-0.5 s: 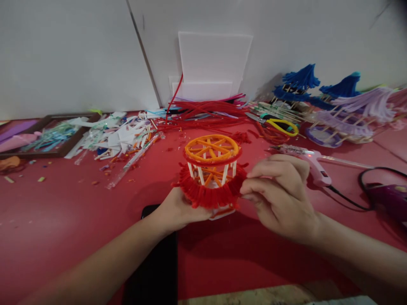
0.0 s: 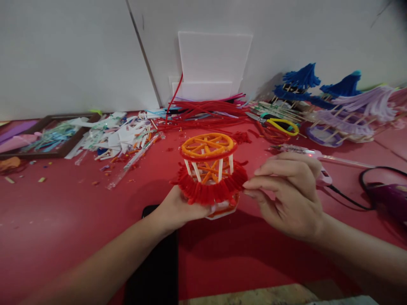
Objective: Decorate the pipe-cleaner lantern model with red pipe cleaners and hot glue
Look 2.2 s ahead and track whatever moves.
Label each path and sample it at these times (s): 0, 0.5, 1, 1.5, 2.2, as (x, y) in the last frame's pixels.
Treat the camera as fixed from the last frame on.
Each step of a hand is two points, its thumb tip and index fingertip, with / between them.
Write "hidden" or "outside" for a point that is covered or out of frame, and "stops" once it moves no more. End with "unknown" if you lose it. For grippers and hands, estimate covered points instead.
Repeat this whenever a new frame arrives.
red and orange pipe-cleaner lantern model: (211, 176) (209, 176) (211, 177) (212, 177) (221, 182)
left hand: (220, 214)/(221, 182) (216, 208)/(218, 181) (224, 212)/(222, 184) (224, 212)/(225, 183) (215, 203)/(213, 191)

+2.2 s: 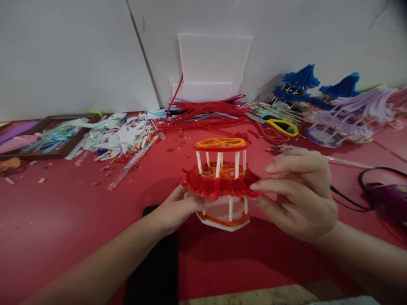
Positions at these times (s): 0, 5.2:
red and orange pipe-cleaner lantern model: (221, 183) (208, 181)
right hand: (254, 187)/(253, 188) (246, 187)/(239, 190)

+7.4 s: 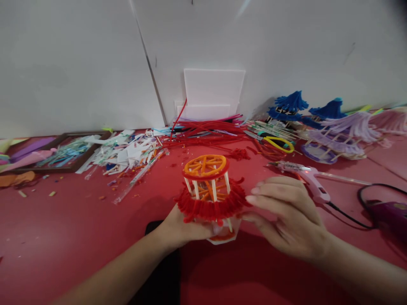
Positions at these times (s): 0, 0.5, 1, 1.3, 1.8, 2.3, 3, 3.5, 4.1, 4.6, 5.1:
red and orange pipe-cleaner lantern model: (211, 197) (215, 204) (220, 193) (209, 181) (213, 185) (220, 173) (204, 176) (218, 191) (219, 190) (222, 193) (222, 191)
left hand: (219, 223)/(221, 198) (222, 242)/(231, 210) (215, 206)/(222, 197) (202, 191)/(214, 189) (210, 195)/(214, 191) (212, 193)/(210, 178) (216, 199)/(213, 183) (239, 223)/(232, 187) (233, 220)/(228, 191) (236, 226)/(226, 194) (235, 225)/(229, 203)
right hand: (250, 208)/(246, 203) (258, 206)/(252, 214) (258, 204)/(258, 203) (244, 203)/(244, 206) (234, 204)/(229, 204) (235, 187)/(235, 190) (234, 196)/(240, 193) (235, 205)/(231, 206) (235, 211)/(234, 206) (231, 213)/(233, 216) (238, 217)/(238, 216)

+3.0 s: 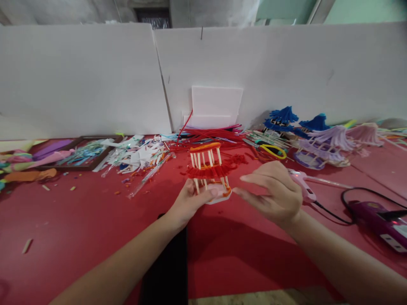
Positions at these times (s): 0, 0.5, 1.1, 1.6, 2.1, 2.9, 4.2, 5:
red and orange pipe-cleaner lantern model: (209, 173) (221, 184) (222, 183) (224, 185) (224, 183) (215, 172) (223, 184) (222, 184)
left hand: (220, 190)/(216, 180) (237, 207)/(233, 182) (233, 206)/(229, 185) (235, 210)/(227, 188) (235, 210)/(230, 195) (212, 184)/(214, 185) (233, 208)/(230, 194) (227, 205)/(227, 195)
right hand: (234, 187)/(238, 183) (235, 195)/(231, 194) (234, 199)/(234, 195) (232, 201)/(233, 201) (237, 203)/(237, 201) (229, 190)/(231, 191) (235, 195)/(236, 191) (239, 190)/(241, 190)

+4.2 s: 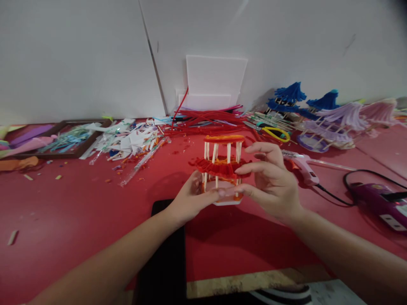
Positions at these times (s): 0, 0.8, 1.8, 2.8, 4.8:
red and orange pipe-cleaner lantern model: (222, 169) (221, 170) (220, 170) (210, 161) (217, 151)
left hand: (232, 194)/(229, 180) (226, 191)/(226, 180) (225, 193)/(222, 176) (195, 179)/(206, 173) (196, 167)/(200, 161)
right hand: (235, 180)/(237, 176) (239, 175)/(242, 175) (239, 178)/(242, 179) (243, 168)/(239, 169) (235, 164)/(235, 166)

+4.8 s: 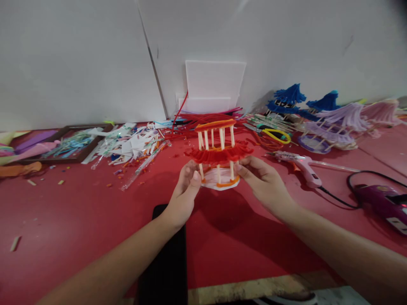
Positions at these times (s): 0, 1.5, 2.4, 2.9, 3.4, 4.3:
red and orange pipe-cleaner lantern model: (218, 154) (211, 163) (191, 158) (196, 159) (196, 155) (218, 169)
left hand: (196, 171)/(200, 165) (213, 181)/(205, 173) (187, 181)/(188, 171) (194, 182)/(193, 175) (195, 167)/(196, 166) (220, 196)/(183, 153)
right hand: (235, 168)/(236, 170) (248, 167)/(243, 165) unknown

